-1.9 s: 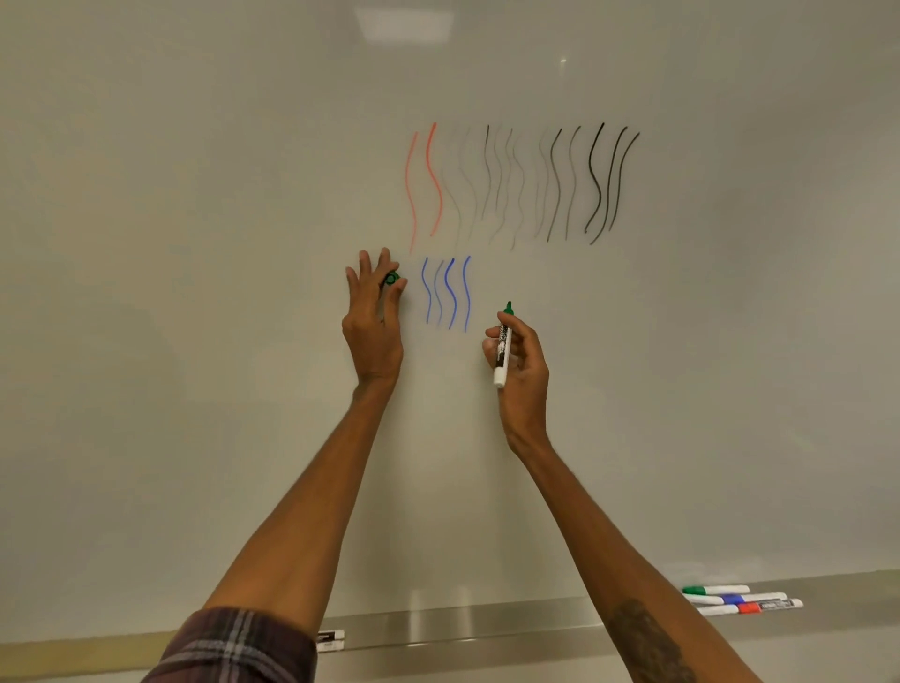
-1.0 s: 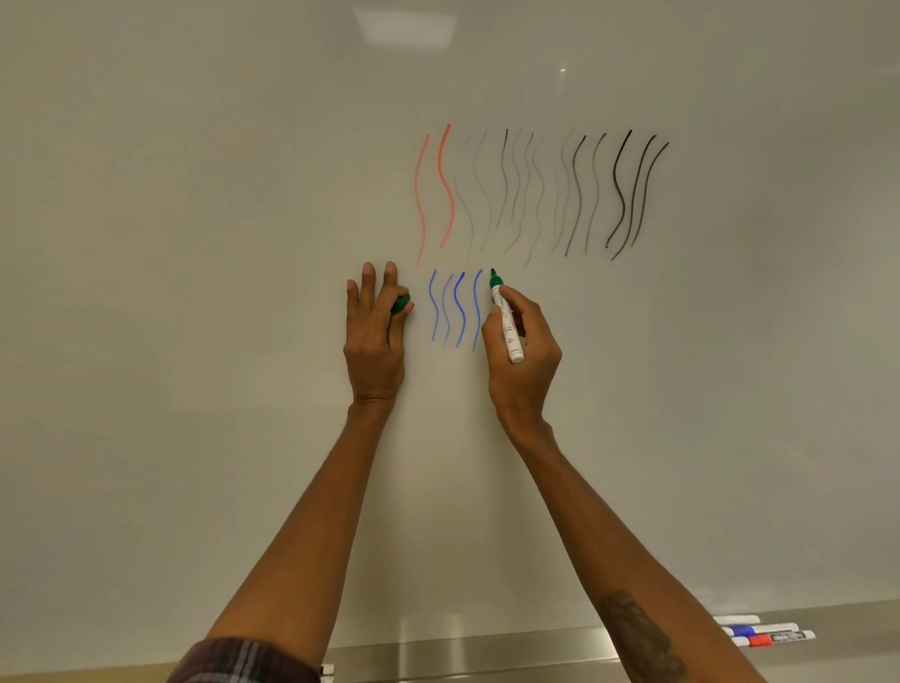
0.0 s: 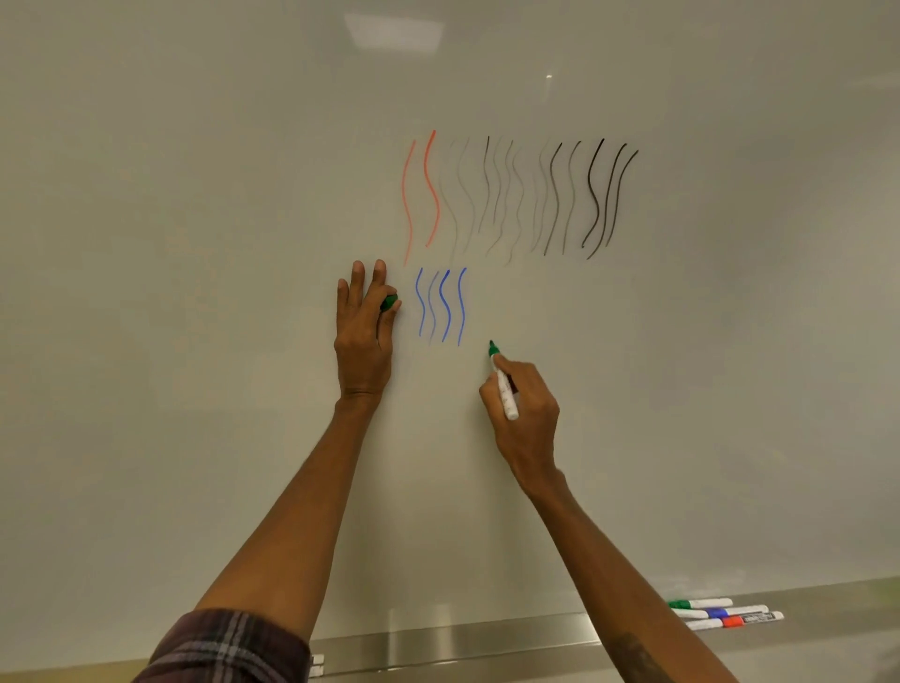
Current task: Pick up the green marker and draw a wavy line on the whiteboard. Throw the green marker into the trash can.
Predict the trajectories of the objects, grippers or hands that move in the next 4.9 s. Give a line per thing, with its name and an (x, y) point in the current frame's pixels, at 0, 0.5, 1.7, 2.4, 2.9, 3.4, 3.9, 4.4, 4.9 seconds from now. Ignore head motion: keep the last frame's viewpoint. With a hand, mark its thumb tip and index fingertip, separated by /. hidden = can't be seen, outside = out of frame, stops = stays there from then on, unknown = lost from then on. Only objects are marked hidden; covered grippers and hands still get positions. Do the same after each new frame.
green marker: (502, 382) (454, 408) (360, 467) (282, 558) outside outside outside outside hidden
green marker cap: (388, 301) (362, 346) (319, 458) (256, 543) outside outside outside hidden hidden
left hand: (391, 300)/(389, 275) (371, 347)/(367, 336) (303, 453)/(310, 436) (239, 540)/(240, 524) outside/(145, 670) outside outside outside outside
right hand: (500, 380)/(498, 367) (449, 407)/(445, 396) (365, 466)/(356, 457) (275, 564)/(271, 557) outside outside outside outside outside

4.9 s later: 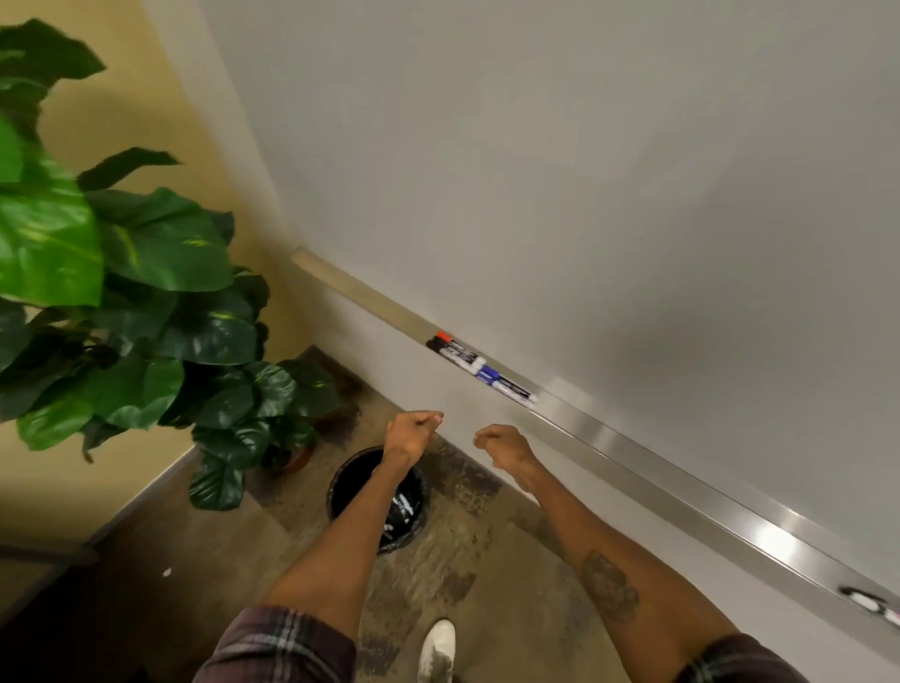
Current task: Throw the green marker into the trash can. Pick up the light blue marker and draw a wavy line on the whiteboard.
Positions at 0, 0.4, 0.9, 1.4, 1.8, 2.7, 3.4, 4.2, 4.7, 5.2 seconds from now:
white marker cap with black clip: (861, 599) (861, 599) (861, 599) (861, 599) (861, 599) (867, 598) (870, 520) outside outside outside
left hand: (437, 418)/(439, 418) (598, 434)/(595, 430) (804, 531)/(796, 527) (886, 597)/(892, 601) (889, 615)/(879, 628) (884, 608)/(881, 598) (889, 514)/(893, 511) outside outside outside
right hand: (477, 442)/(473, 444) (638, 462)/(628, 461) (880, 576)/(867, 562) outside outside outside outside outside outside outside

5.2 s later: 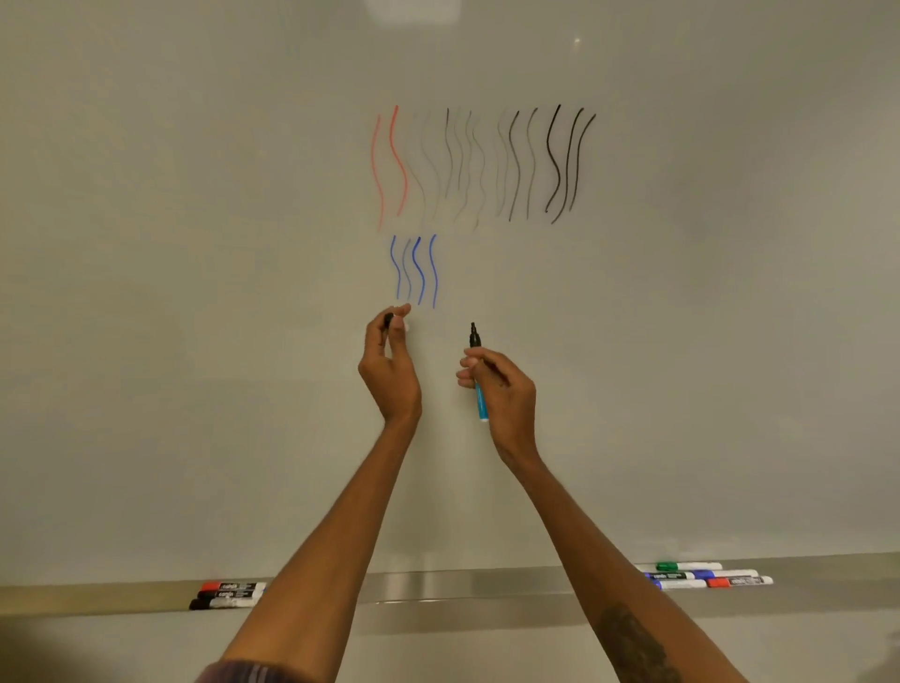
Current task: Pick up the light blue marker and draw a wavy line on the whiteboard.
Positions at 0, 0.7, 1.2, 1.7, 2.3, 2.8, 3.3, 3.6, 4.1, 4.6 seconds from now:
light blue marker: (478, 375) (480, 317) (454, 279) (456, 336) (465, 327) (440, 343) (407, 376) (387, 384) (354, 404) (241, 512)
white marker cap with black clip: (390, 320) (350, 276) (356, 280) (354, 279) (355, 279) (347, 296) (356, 353) (346, 367) (316, 389) (209, 509)
left hand: (394, 321)/(402, 313) (353, 289)/(348, 260) (353, 283)/(342, 254) (354, 281)/(342, 254) (354, 281)/(343, 255) (339, 293)/(345, 281) (343, 351)/(357, 339) (332, 366)/(341, 353) (302, 386)/(314, 376) (199, 506)/(207, 497)
right hand: (477, 364)/(468, 355) (473, 303)/(463, 294) (442, 278)/(457, 255) (450, 331)/(456, 311) (461, 327)/(462, 308) (437, 342)/(431, 334) (406, 373)/(399, 366) (386, 386)/(385, 377) (351, 406)/(346, 400) (242, 513)/(239, 508)

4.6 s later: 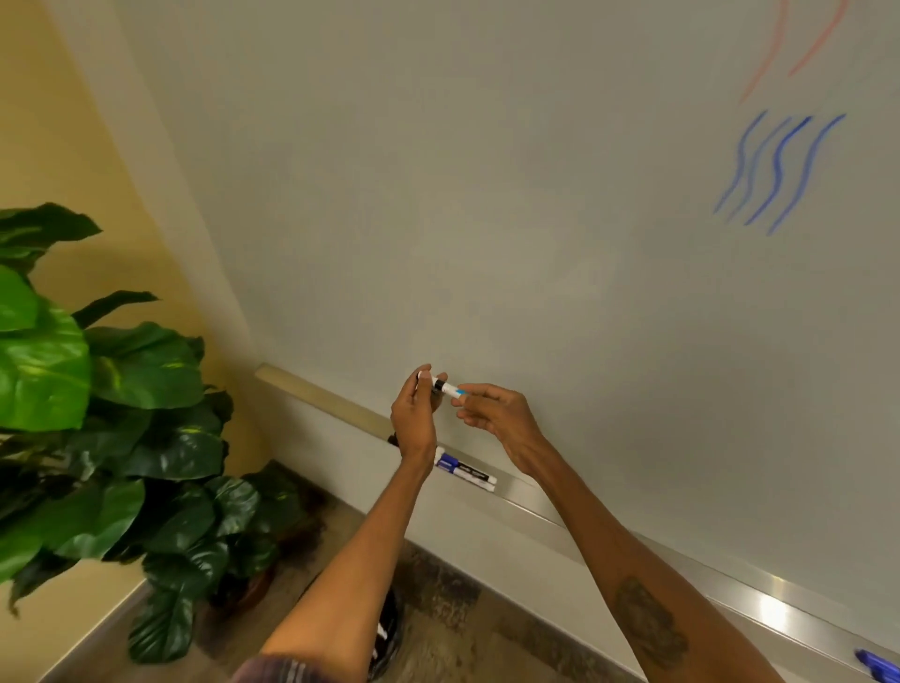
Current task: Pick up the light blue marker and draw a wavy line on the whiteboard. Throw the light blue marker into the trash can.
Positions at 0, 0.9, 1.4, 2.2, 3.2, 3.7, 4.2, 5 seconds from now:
light blue marker: (458, 394) (351, 547) (348, 587) hidden hidden hidden hidden hidden
white marker cap with black clip: (435, 382) (328, 536) (338, 585) hidden hidden hidden hidden hidden
blue marker: (886, 669) (886, 669) (886, 669) (886, 669) (886, 669) (886, 669) (886, 669) outside
left hand: (428, 376)/(434, 369) (312, 526)/(320, 529) (302, 569)/(306, 575) (390, 521)/(393, 522) (785, 583)/(782, 585) (869, 644)/(874, 659) (878, 669)/(892, 681) (882, 663)/(891, 668)
right hand: (463, 398)/(459, 391) (360, 554)/(359, 555) (349, 589)/(363, 592) (411, 547)/(409, 543) (849, 613)/(837, 600) outside outside outside

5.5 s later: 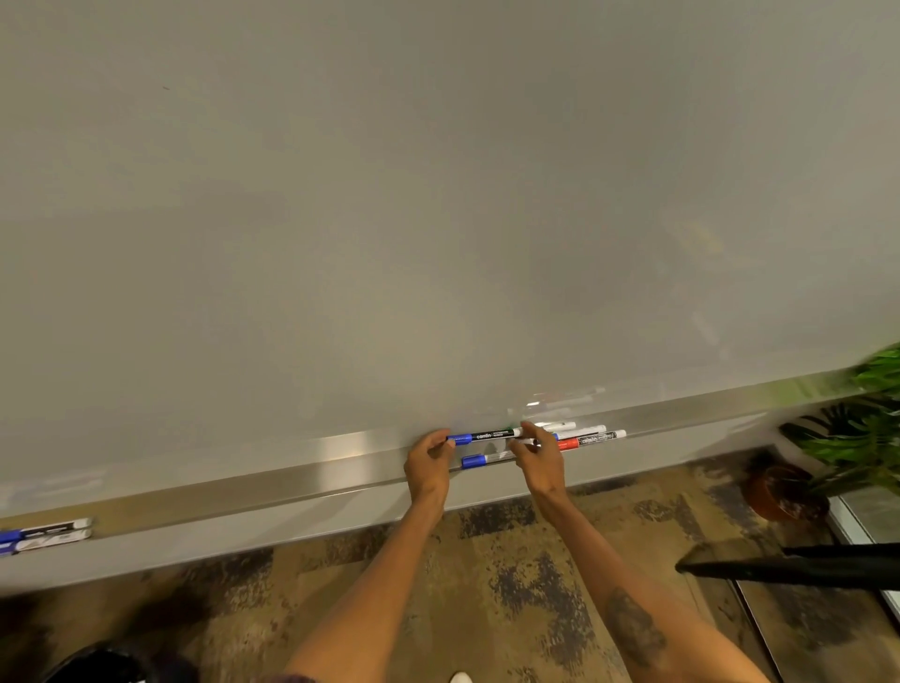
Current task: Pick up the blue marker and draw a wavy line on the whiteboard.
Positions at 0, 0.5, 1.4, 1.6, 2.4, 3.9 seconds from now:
blue marker: (484, 435) (450, 434) (219, 445) (133, 426) outside outside
blue marker cap: (458, 439) (426, 429) (175, 424) (93, 408) outside outside
left hand: (449, 446)/(447, 434) (416, 425)/(421, 417) (181, 419)/(206, 402) (77, 394)/(118, 384) outside outside
right hand: (511, 442)/(521, 426) (473, 428)/(471, 432) (204, 433)/(210, 419) (125, 411)/(150, 390) outside outside

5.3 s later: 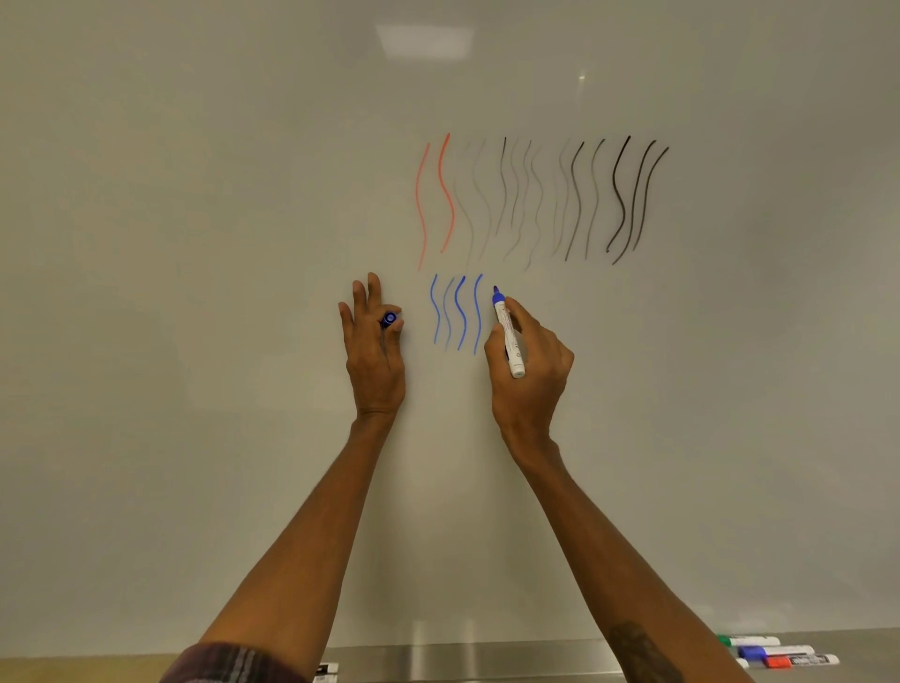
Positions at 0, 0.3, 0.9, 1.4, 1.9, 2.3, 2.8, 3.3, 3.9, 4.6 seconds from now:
blue marker: (509, 334) (505, 327) (497, 403) (515, 362) (489, 407) (428, 444) (410, 470) (401, 482) (342, 531) (299, 626)
blue marker cap: (388, 320) (386, 319) (387, 319) (386, 320) (361, 327) (361, 412) (370, 449) (363, 460) (316, 519) (268, 627)
left hand: (392, 315)/(383, 290) (390, 314)/(382, 283) (390, 316)/(389, 293) (391, 317)/(392, 291) (372, 333)/(367, 318) (351, 404)/(357, 396) (355, 443)/(357, 427) (346, 458)/(357, 444) (300, 515)/(309, 503) (257, 621)/(261, 613)
right hand: (501, 328)/(508, 306) (496, 326)/(508, 300) (497, 393)/(497, 372) (508, 361)/(511, 337) (480, 404)/(473, 390) (434, 441)/(416, 433) (411, 469)/(402, 455) (404, 484)/(392, 474) (355, 537)/(349, 532) (334, 629)/(334, 621)

